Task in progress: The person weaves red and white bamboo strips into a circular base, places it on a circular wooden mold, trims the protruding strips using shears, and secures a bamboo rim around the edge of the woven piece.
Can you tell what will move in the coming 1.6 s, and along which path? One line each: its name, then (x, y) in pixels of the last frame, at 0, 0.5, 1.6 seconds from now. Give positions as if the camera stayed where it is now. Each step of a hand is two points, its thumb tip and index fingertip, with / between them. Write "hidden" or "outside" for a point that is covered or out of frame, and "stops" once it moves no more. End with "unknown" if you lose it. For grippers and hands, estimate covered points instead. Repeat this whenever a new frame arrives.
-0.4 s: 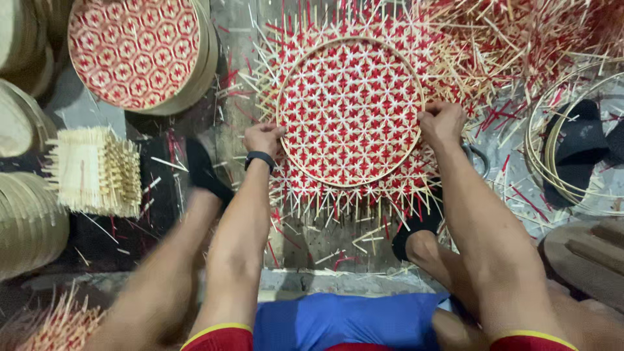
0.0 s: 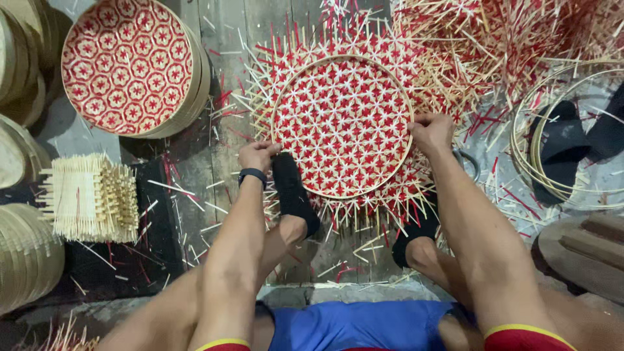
left hand: (279, 146)/(274, 145) (278, 148)/(273, 146) (331, 65)/(329, 63)
right hand: (411, 125)/(416, 120) (410, 128)/(412, 124) (323, 201)/(321, 169)

